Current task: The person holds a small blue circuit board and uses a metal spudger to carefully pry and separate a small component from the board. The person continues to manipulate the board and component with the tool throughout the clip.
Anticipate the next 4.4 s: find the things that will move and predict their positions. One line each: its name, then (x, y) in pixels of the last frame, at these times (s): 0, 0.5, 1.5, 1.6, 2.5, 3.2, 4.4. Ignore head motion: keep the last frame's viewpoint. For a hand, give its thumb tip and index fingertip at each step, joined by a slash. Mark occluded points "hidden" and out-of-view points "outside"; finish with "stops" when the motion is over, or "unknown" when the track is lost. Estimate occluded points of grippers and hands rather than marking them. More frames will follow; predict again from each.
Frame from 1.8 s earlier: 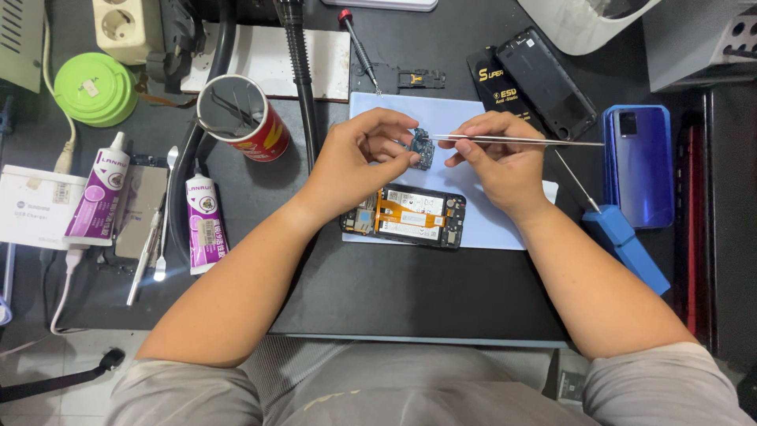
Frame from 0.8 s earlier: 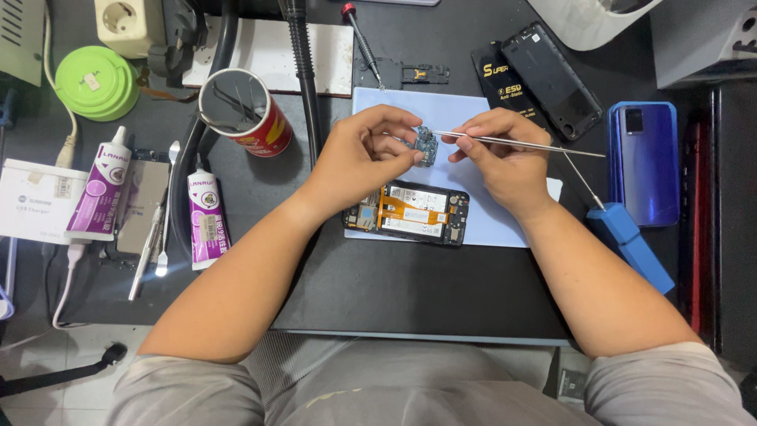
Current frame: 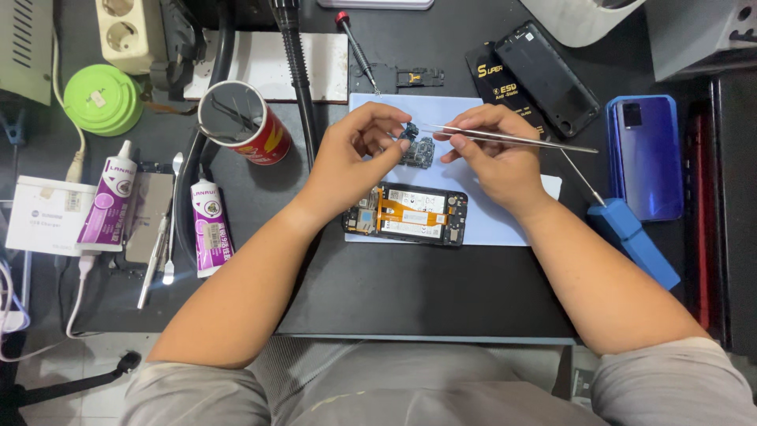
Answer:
metal tweezers: (509, 138) (503, 145) (545, 140) (566, 137) hidden (501, 81) (509, 122)
small narrow blue circuit board: (407, 130) (395, 125) (383, 118) (381, 116) (382, 117) (391, 116) (399, 119)
left hand: (406, 151)/(408, 123) (399, 139)/(387, 115) (386, 132)/(391, 110) (385, 129)/(390, 107) (387, 130)/(391, 107) (397, 129)/(394, 111) (400, 126)/(409, 114)
right hand: (455, 139)/(462, 128) (452, 141)/(455, 131) (508, 137)/(495, 136) (519, 154)/(514, 143) (501, 368)/(432, 292) (496, 80)/(475, 95) (460, 129)/(470, 112)

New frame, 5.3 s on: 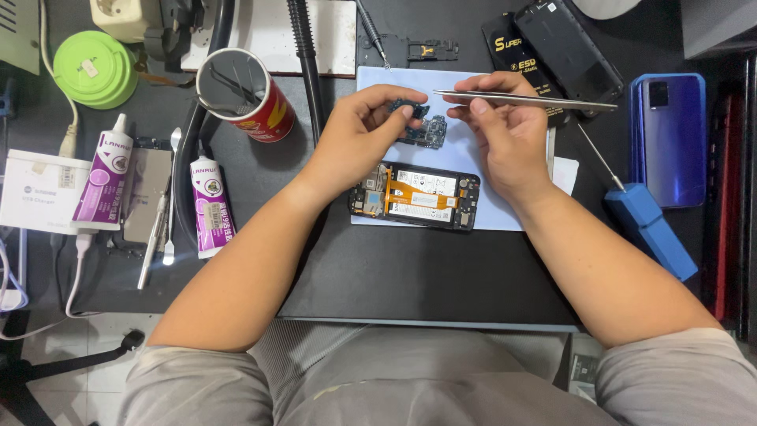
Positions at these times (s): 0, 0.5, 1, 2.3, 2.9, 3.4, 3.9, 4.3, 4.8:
metal tweezers: (525, 101) (532, 105) (528, 103) (536, 85) (533, 92) (533, 93) (532, 94) (531, 94) (525, 96)
small narrow blue circuit board: (409, 109) (418, 103) (422, 104) (421, 102) (416, 105) (420, 102) (424, 108) stops
left hand: (409, 112)/(422, 99) (408, 104)/(411, 97) (413, 108)/(413, 98) (414, 112)/(416, 90) (411, 108)/(414, 89) (412, 114)/(409, 99) (415, 117)/(415, 103) (416, 118)/(416, 104) (422, 124)/(420, 109)
right hand: (476, 103)/(482, 84) (481, 105)/(487, 90) (478, 105)/(483, 89) (500, 87)/(491, 91) (493, 92)/(488, 91) (492, 94)/(490, 91) (486, 97)/(482, 92) (487, 96)/(483, 96) (480, 102)/(478, 101)

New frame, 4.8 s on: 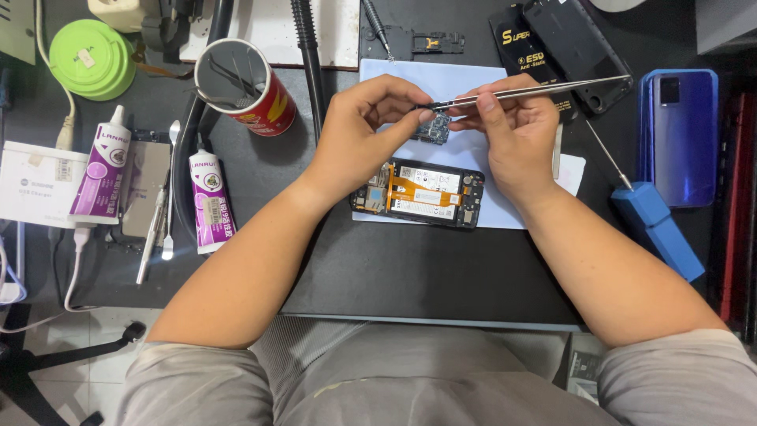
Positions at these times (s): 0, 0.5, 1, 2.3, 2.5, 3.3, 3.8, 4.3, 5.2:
metal tweezers: (532, 91) (530, 92) (524, 90) (531, 89) (536, 88) (563, 84) (552, 84) (548, 92) (540, 117)
small narrow blue circuit board: (427, 108) (424, 115) (429, 113) (414, 97) (411, 92) (423, 149) stops
larger blue phone motherboard: (426, 129) (426, 129) (426, 129) (426, 129) (426, 129) (426, 129) (414, 91) (404, 86) (415, 103)
left hand: (426, 119)/(424, 103) (432, 129)/(433, 102) (433, 130)/(434, 97) (419, 114)/(421, 82) (418, 109)/(420, 77) (417, 139)/(423, 87) (408, 99)/(405, 74) (407, 98)/(404, 69) (421, 112)/(422, 86)
right hand: (486, 96)/(484, 95) (483, 97)/(481, 101) (486, 96)/(480, 100) (477, 96)/(484, 82) (491, 89)/(486, 94) (548, 71)/(520, 73) (531, 72)/(511, 65) (479, 95)/(499, 74) (463, 116)/(481, 100)

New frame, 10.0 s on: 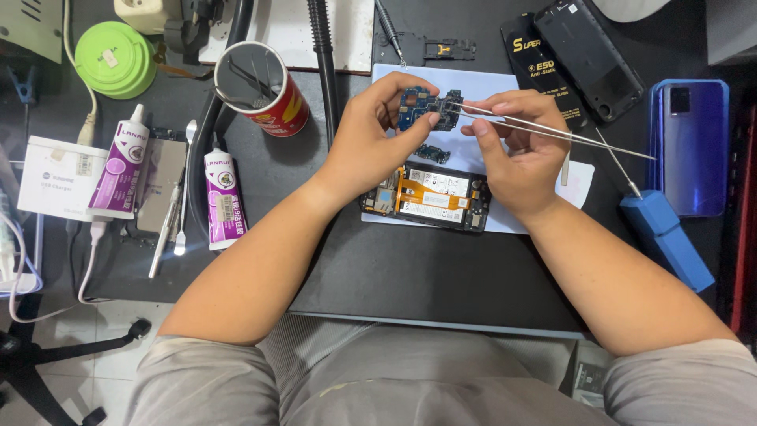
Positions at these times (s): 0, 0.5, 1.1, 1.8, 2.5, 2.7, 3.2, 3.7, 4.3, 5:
metal tweezers: (551, 131) (550, 129) (554, 94) (536, 98) (533, 94) (529, 97) stops
larger blue phone motherboard: (429, 109) (427, 109) (417, 110) (400, 105) (409, 105) stops
left hand: (436, 121)/(434, 97) (434, 119)/(431, 95) (424, 117)/(424, 95) (414, 108)/(406, 81) (427, 106)/(421, 77) (425, 108)/(420, 82) stops
right hand: (477, 124)/(498, 108) (476, 125)/(497, 109) (491, 83)/(503, 72) (470, 97)/(487, 80) (464, 87)/(479, 69) (459, 95)/(473, 75) (453, 98)/(464, 81) stops

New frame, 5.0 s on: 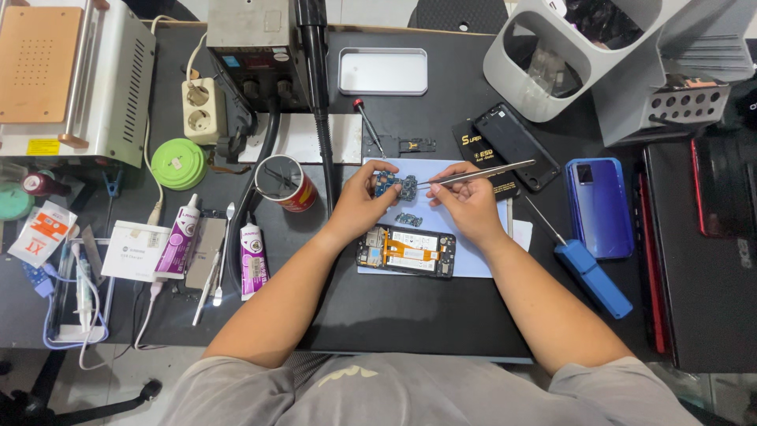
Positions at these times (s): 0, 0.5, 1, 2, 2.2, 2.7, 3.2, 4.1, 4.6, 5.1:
metal tweezers: (476, 174) (475, 174) (476, 173) (477, 174) (476, 174) (476, 174) (478, 174) (497, 167) (490, 175) (491, 182)
left hand: (405, 185)/(402, 167) (404, 185)/(402, 168) (405, 185)/(402, 168) (405, 185)/(403, 168) (404, 186)/(402, 168) (404, 186)/(402, 168) (405, 186)/(403, 169) (411, 182)/(405, 152) (415, 202)/(410, 169) (419, 212)/(415, 177)

